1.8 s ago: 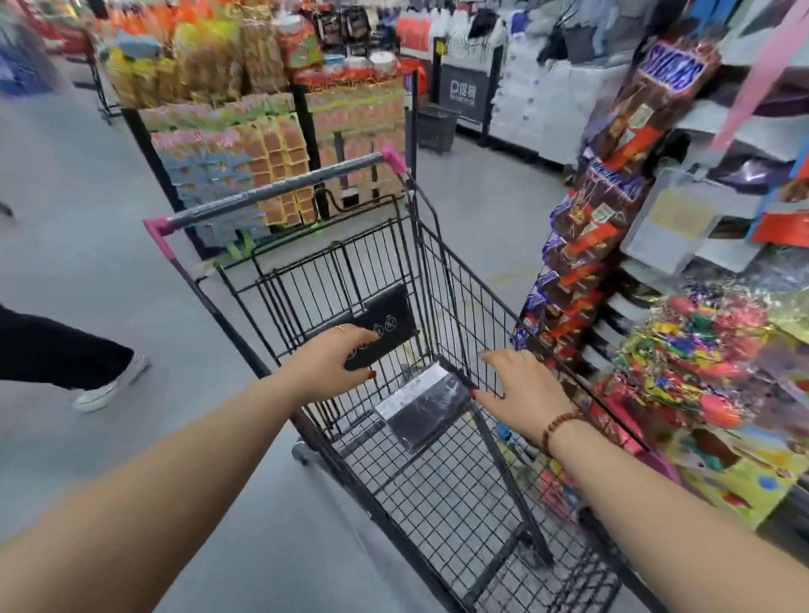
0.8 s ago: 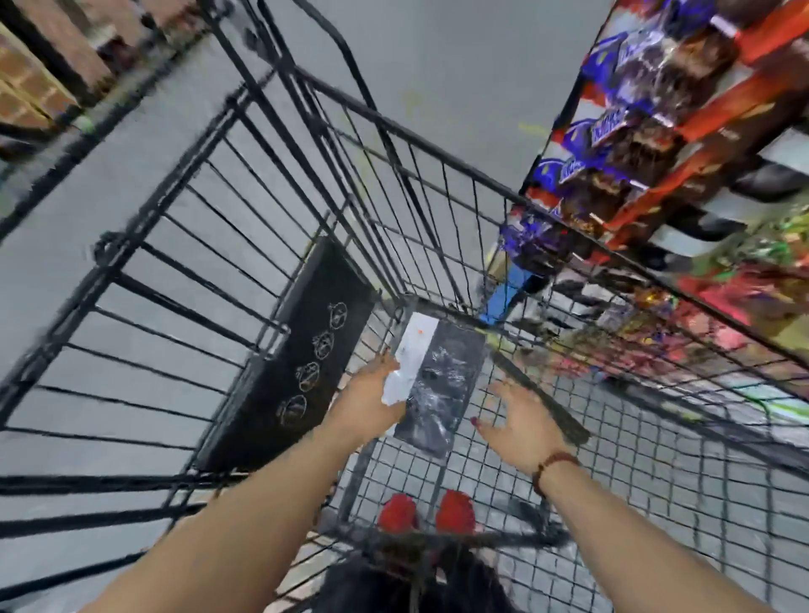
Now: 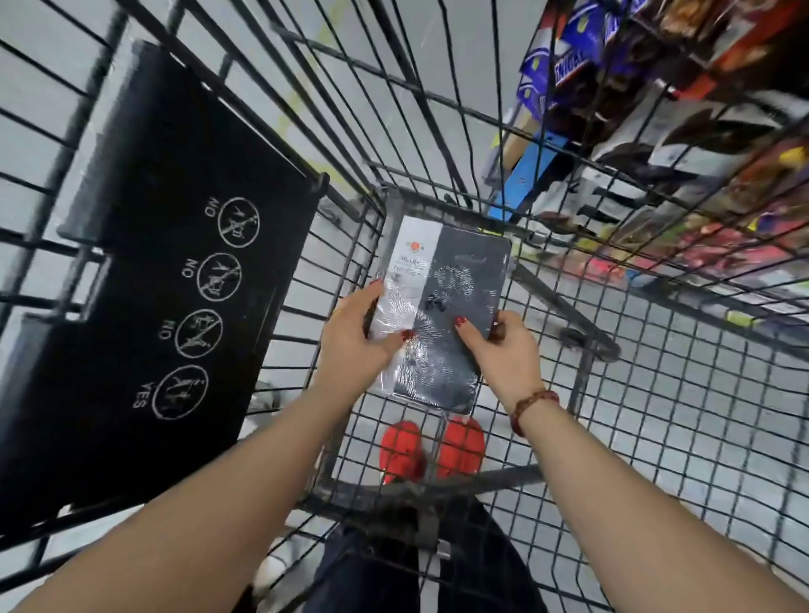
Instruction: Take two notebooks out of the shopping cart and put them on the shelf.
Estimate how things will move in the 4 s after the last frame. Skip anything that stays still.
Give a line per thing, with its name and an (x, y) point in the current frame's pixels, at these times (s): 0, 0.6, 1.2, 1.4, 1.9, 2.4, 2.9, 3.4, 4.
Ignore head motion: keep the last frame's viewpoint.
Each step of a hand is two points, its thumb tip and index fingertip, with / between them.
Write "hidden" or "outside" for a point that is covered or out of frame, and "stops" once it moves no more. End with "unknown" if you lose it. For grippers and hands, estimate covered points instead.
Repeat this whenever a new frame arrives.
black plastic-wrapped notebook with white band: (440, 313) (500, 335) (535, 347) (542, 350) (557, 354) (557, 357) (636, 439) hidden hidden
black plastic-wrapped notebook with white band: hidden (410, 314) (427, 319) (431, 321) (444, 325) (439, 334) (435, 391) hidden hidden
left hand: (411, 332)/(391, 283) (395, 320)/(384, 274) (420, 341)/(366, 285) (419, 343)/(371, 294) (430, 350)/(378, 306) (415, 354)/(378, 306) (382, 371)/(358, 300) unknown
right hand: (459, 321)/(475, 323) (554, 312)/(547, 305) (588, 334)/(586, 334) (597, 338)/(594, 336) (610, 349)/(607, 341) (611, 359)/(621, 335) (755, 449)/(746, 409) unknown

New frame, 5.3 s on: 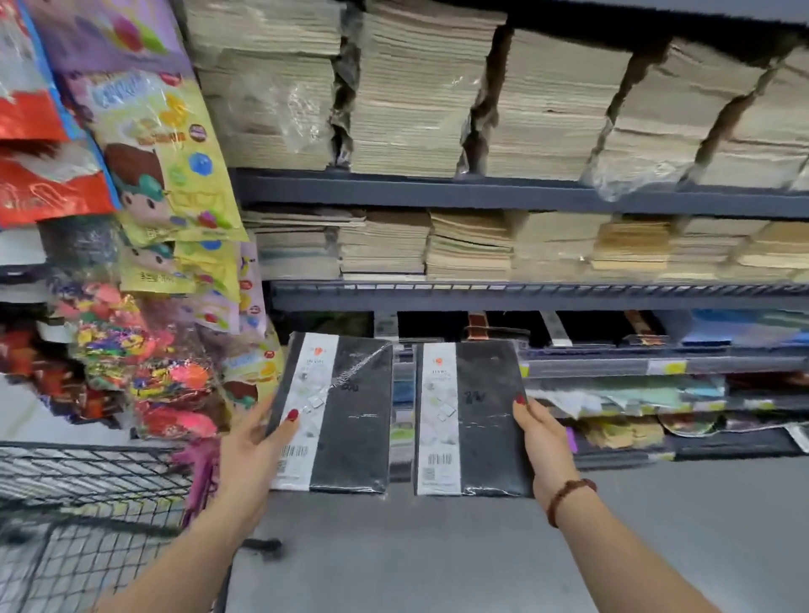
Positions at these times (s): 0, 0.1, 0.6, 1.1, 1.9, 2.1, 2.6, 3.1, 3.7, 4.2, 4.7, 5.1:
black plastic-wrapped notebook with white band: (471, 418) (469, 405) (429, 357) (418, 349) (408, 325) (406, 322) (407, 325) hidden hidden hidden hidden hidden
black plastic-wrapped notebook with white band: (332, 413) (338, 417) (343, 414) (346, 427) (351, 428) (351, 429) (367, 413) (402, 365) (407, 321) stops
left hand: (299, 421)/(289, 392) (310, 420)/(294, 393) (324, 421)/(307, 403) (327, 431)/(306, 411) (326, 435)/(311, 415) (326, 436)/(309, 415) (342, 420)/(332, 398) (391, 385)/(370, 357) (391, 337)/(371, 340) (390, 346)/(374, 334) (385, 348)/(368, 343) (379, 330)/(361, 348)
right hand: (512, 400)/(501, 394) (499, 389)/(491, 385) (447, 341)/(443, 331) (420, 347)/(440, 333) (422, 338)/(421, 320) (420, 336)/(418, 317) (420, 370)/(423, 349) (433, 384)/(438, 367) (423, 336)/(432, 317) (419, 343)/(440, 303) (419, 347)/(436, 332) (434, 336)/(447, 310)

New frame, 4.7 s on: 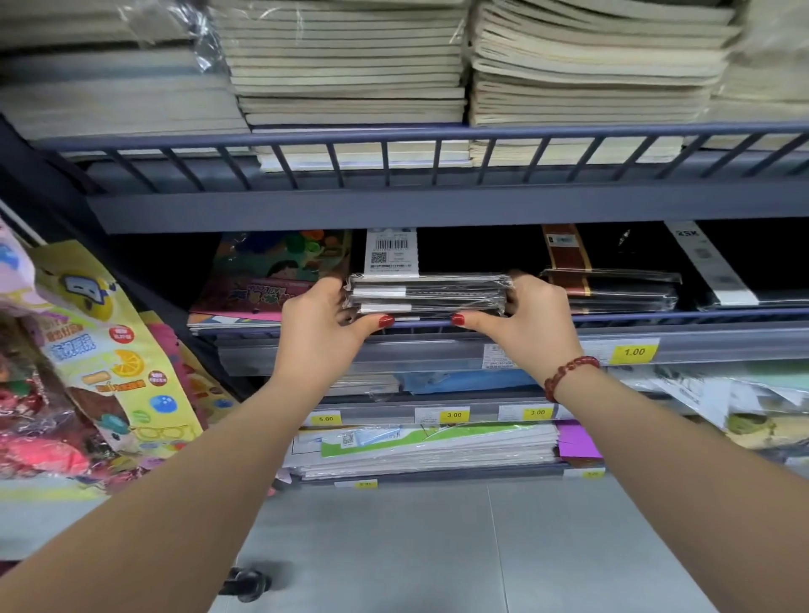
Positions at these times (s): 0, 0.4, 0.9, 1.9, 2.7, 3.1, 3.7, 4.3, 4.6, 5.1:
black plastic-wrapped notebook with white band: (427, 254) (431, 255) (428, 255) (400, 265) (400, 265) (400, 265) (400, 265) (400, 265) (400, 265) hidden
left hand: (385, 314)/(352, 306) (368, 278)/(334, 316) (367, 282)/(356, 304) (624, 331)/(577, 258) (581, 302)/(528, 267) (570, 300)/(540, 297) (705, 318)/(684, 277) (744, 302)/(688, 301) (767, 301)/(705, 287) outside
right hand: (452, 312)/(483, 283) (481, 290)/(505, 237) (480, 289)/(487, 281) (724, 324)/(717, 256) (636, 298)/(649, 243) (651, 298)/(655, 255) (802, 301)/(806, 264) outside outside outside

